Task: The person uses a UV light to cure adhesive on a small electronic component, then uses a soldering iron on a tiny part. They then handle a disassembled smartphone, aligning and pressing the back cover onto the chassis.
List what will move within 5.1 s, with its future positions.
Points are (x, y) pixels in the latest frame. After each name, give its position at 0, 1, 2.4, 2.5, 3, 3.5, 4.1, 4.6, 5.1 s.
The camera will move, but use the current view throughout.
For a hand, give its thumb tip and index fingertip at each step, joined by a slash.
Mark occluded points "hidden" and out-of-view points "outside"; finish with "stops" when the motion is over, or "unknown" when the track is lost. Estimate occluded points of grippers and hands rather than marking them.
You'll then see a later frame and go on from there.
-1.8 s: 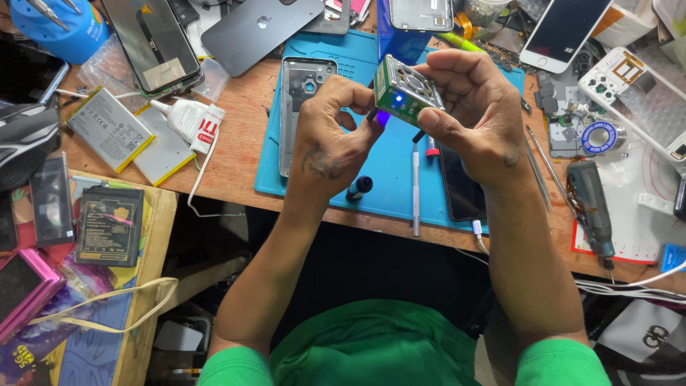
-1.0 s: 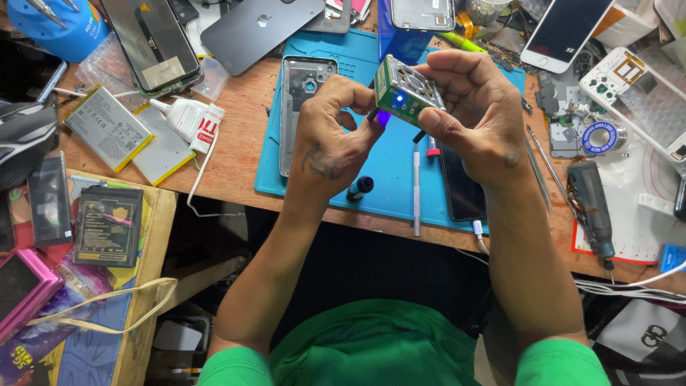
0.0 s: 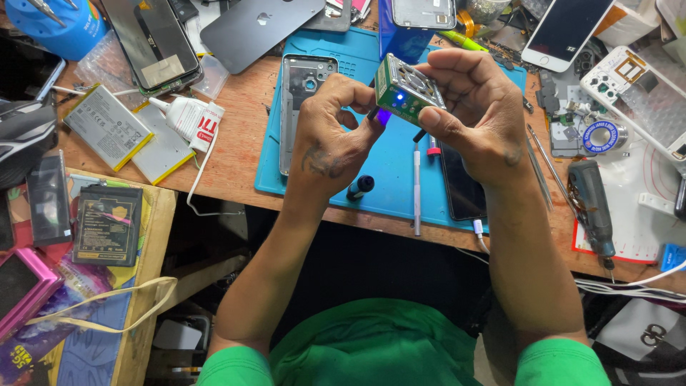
green UV lamp with cooling fan: (409, 91) (409, 91) (414, 82) (418, 74) (384, 83) (387, 92) stops
silver craft knife: (417, 186) (417, 186) (417, 186) (417, 186) (417, 186) (417, 186) (416, 181) (424, 179) (444, 221)
tiny thin phone component: hidden hidden (380, 111) (360, 115) (339, 187) (334, 208) (353, 213) (366, 212) (385, 205)
left hand: (394, 110)/(385, 105) (395, 110)/(383, 110) (376, 107)/(373, 113) (353, 111)/(352, 117) (335, 193)/(328, 186) (329, 211)/(322, 216) (345, 216)/(340, 224) (361, 216)/(355, 216) (384, 210)/(377, 208)
right hand: (424, 116)/(436, 59) (424, 111)/(434, 61) (437, 101)/(439, 56) (430, 97)/(443, 58) (375, 113)/(408, 68) (386, 123)/(417, 76) (407, 188)/(422, 156) (421, 188)/(439, 165) (448, 236)/(443, 209)

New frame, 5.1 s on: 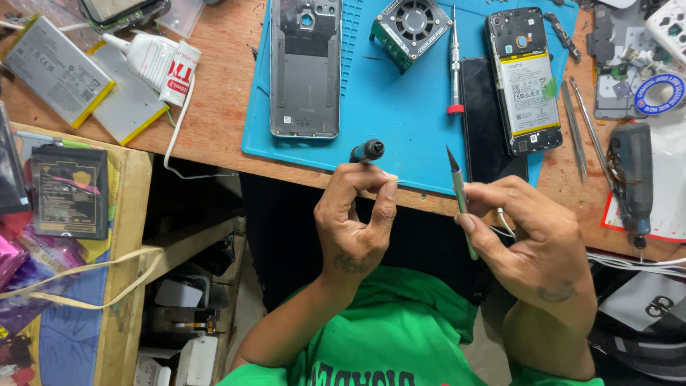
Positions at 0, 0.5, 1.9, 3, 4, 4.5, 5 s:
silver craft knife: (461, 200) (458, 212) (449, 200) (463, 192) (458, 149) (442, 140) (459, 168)
tiny thin phone component: (396, 179) (400, 183) (399, 183) (391, 182) (388, 180) (387, 183) (368, 203)
left hand: (394, 185)/(386, 182) (395, 188)/(391, 182) (393, 188)/(389, 181) (387, 184)/(383, 189) (382, 181)/(379, 193) (384, 185)/(380, 194) (358, 204)/(355, 208)
right hand: (464, 219)/(463, 188) (454, 223)/(463, 202) (453, 207)/(461, 197) (453, 195)/(468, 186) (466, 168)/(463, 149) (441, 147)/(464, 137) (397, 68)/(432, 4)

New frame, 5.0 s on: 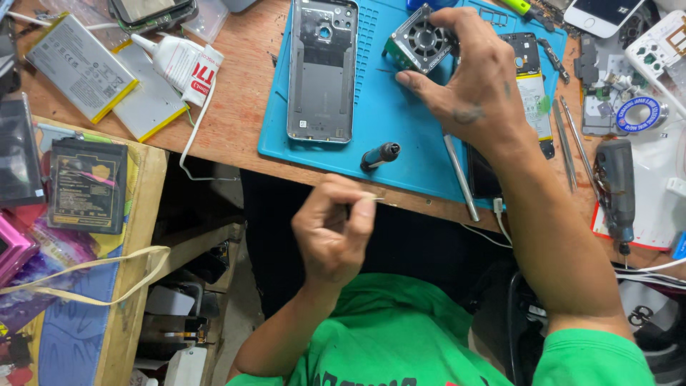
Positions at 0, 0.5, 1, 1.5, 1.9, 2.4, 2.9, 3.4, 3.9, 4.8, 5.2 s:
green UV lamp with cooling fan: (419, 44) (456, 20) (433, 35) (426, 38) stops
tiny thin phone component: (378, 198) (404, 78) (407, 68) hidden hidden hidden hidden hidden hidden hidden hidden
left hand: (369, 199)/(366, 203) (398, 70)/(394, 74) (405, 67)/(398, 65) (405, 64)/(398, 59) (405, 61)/(397, 55) (405, 60)/(398, 58) stops
right hand: (403, 76)/(436, 20) (469, 50)/(475, 9) (445, 68)/(444, 17) (438, 70)/(436, 25) (435, 67)/(431, 25) (435, 66)/(431, 24) (433, 68)/(430, 18) stops

